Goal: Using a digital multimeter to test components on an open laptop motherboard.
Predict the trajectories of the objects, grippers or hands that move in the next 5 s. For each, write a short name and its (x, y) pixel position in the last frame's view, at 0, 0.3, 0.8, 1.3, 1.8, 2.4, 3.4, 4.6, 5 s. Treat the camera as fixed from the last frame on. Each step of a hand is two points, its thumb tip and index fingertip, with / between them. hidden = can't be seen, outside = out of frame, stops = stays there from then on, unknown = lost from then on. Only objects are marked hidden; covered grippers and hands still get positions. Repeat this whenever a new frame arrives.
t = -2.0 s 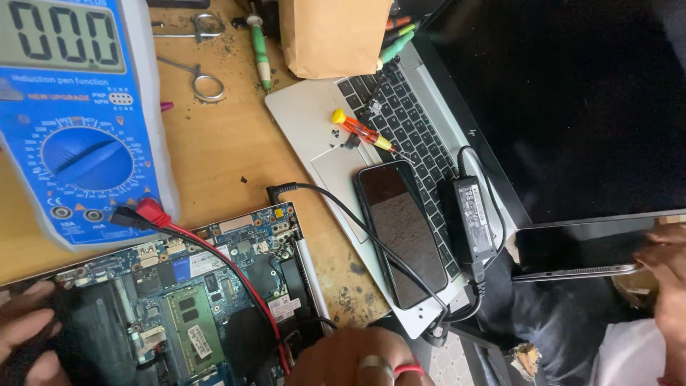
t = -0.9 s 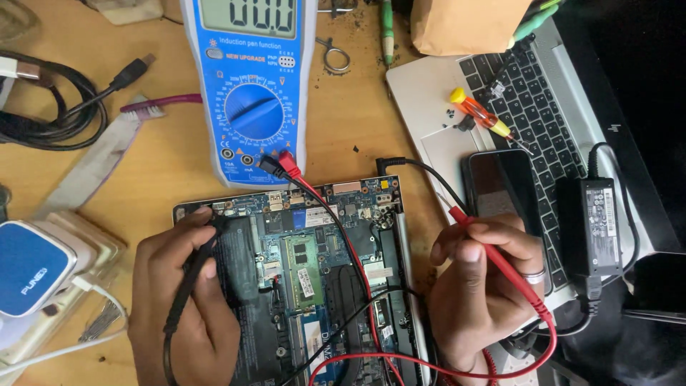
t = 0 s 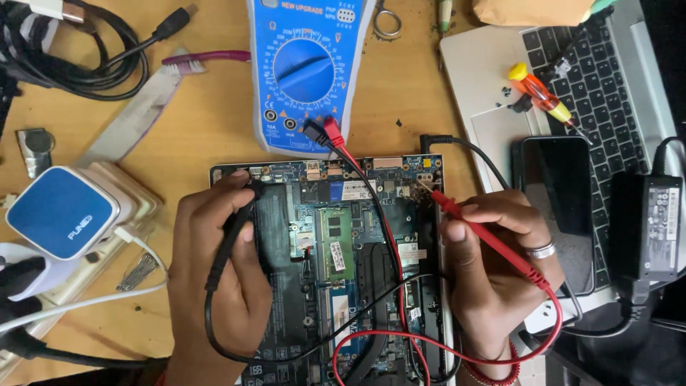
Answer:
right hand: (454, 221)/(467, 221) (451, 222)/(462, 221) (453, 224)/(463, 220) (450, 223)/(462, 220) (452, 223)/(462, 219) (451, 222)/(462, 218) (450, 221)/(461, 217) (448, 220)/(461, 214) (469, 221)/(476, 207)

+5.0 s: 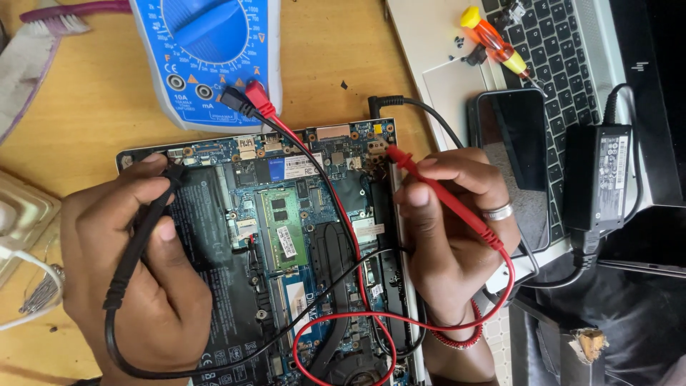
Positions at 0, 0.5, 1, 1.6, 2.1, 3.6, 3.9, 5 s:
red multimeter probe: (442, 194) (486, 195) (527, 168) (399, 78) (408, 78) (361, 130) (368, 126) (442, 84)
black multimeter probe: (139, 240) (136, 236) (116, 269) (128, 260) (142, 253) (144, 250) (145, 249) (150, 248)
black charger cable with barrel plug: (383, 102) (383, 102) (383, 102) (372, 103) (371, 103) (411, 131) (411, 131) (367, 110)
left hand: (152, 221)/(153, 180) (145, 229)/(154, 182) (119, 256)/(145, 202) (123, 256)/(165, 213) (141, 244)/(169, 201) (147, 245)/(177, 196) (150, 242)/(177, 194) (162, 237)/(178, 195)
right hand: (419, 190)/(428, 173) (472, 203)/(461, 147) (494, 158)/(469, 123) (389, 100)/(353, 92) (391, 105)/(357, 88) (322, 169)/(323, 132) (329, 166)/(325, 129) (402, 98)/(389, 90)

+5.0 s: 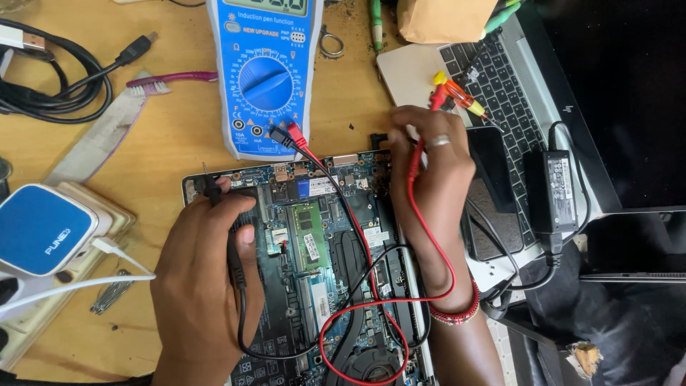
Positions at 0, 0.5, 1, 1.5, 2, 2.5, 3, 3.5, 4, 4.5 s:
red multimeter probe: (429, 120) (409, 114) (410, 115) (401, 108) (392, 106) (398, 103) (411, 90) (363, 209) (343, 211) (337, 207)
black multimeter probe: (228, 238) (229, 234) (239, 236) (240, 230) (227, 231) (231, 232) (203, 235) (222, 248) (208, 234) (203, 228)
black charger cable with barrel plug: (379, 138) (378, 139) (377, 139) (375, 137) (371, 131) (373, 130) (385, 131) (397, 133) stops
left hand: (239, 229)/(248, 201) (242, 230)/(248, 200) (248, 231)/(256, 202) (251, 230)/(257, 202) (266, 231)/(238, 196) (268, 232)/(243, 201) (227, 240)/(200, 183) (233, 242)/(235, 210) (213, 232)/(223, 193) (205, 231)/(215, 191)
right hand: (402, 131)/(394, 125) (386, 136)/(374, 128) (390, 135)/(376, 130) (387, 136)/(370, 125) (379, 137)/(362, 123) (379, 131)/(365, 126) (387, 119)/(377, 102) (341, 210)/(336, 194) (333, 224)/(322, 205) (345, 220)/(320, 198)

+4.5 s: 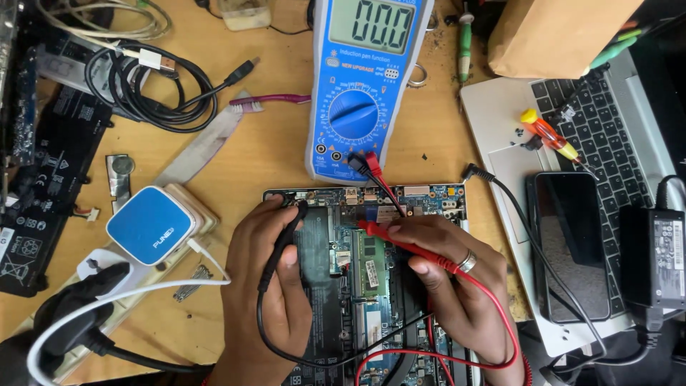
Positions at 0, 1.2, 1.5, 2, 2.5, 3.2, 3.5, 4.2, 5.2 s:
red multimeter probe: (409, 247) (409, 250) (408, 249) (399, 256) (399, 257) (400, 256) (401, 256) (468, 268) (328, 97)
black multimeter probe: (280, 247) (279, 249) (281, 250) (282, 249) (283, 249) (283, 249) (283, 249) (278, 264) (292, 258)
left hand: (283, 251)/(294, 212) (281, 250)/(292, 212) (282, 248)/(293, 213) (284, 248)/(294, 213) (285, 248)/(294, 213) (285, 248)/(294, 213) (285, 248)/(294, 213) (285, 262)/(298, 217) (315, 271)/(313, 232)
right hand: (418, 263)/(392, 233) (407, 260)/(391, 240) (407, 260)/(392, 238) (402, 266)/(385, 250) (400, 265)/(381, 249) (401, 264)/(384, 249) (402, 263)/(382, 247) (450, 270)/(433, 254) (319, 155)/(328, 149)

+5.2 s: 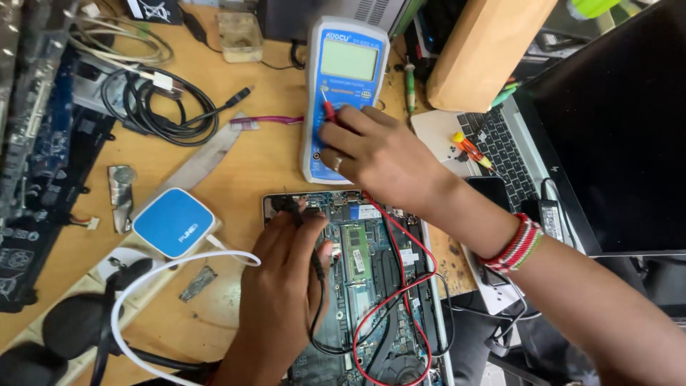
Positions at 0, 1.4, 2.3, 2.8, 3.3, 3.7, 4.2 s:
red multimeter probe: (330, 113) (351, 90) (403, 224) (397, 211) (407, 216) (406, 217) (396, 227)
black multimeter probe: (307, 238) (307, 237) (316, 275) (295, 249) (295, 228) (296, 231) (298, 234)
left hand: (327, 247)/(323, 216) (327, 246)/(323, 219) (328, 274)/(339, 236) (304, 243)/(309, 211) (300, 227)/(301, 207) stops
right hand: (323, 157)/(329, 152) (332, 132)/(335, 127) (390, 230)/(386, 223) (385, 219)/(380, 218) (399, 216)/(383, 210) (399, 220)/(384, 209) (381, 232)/(379, 222)

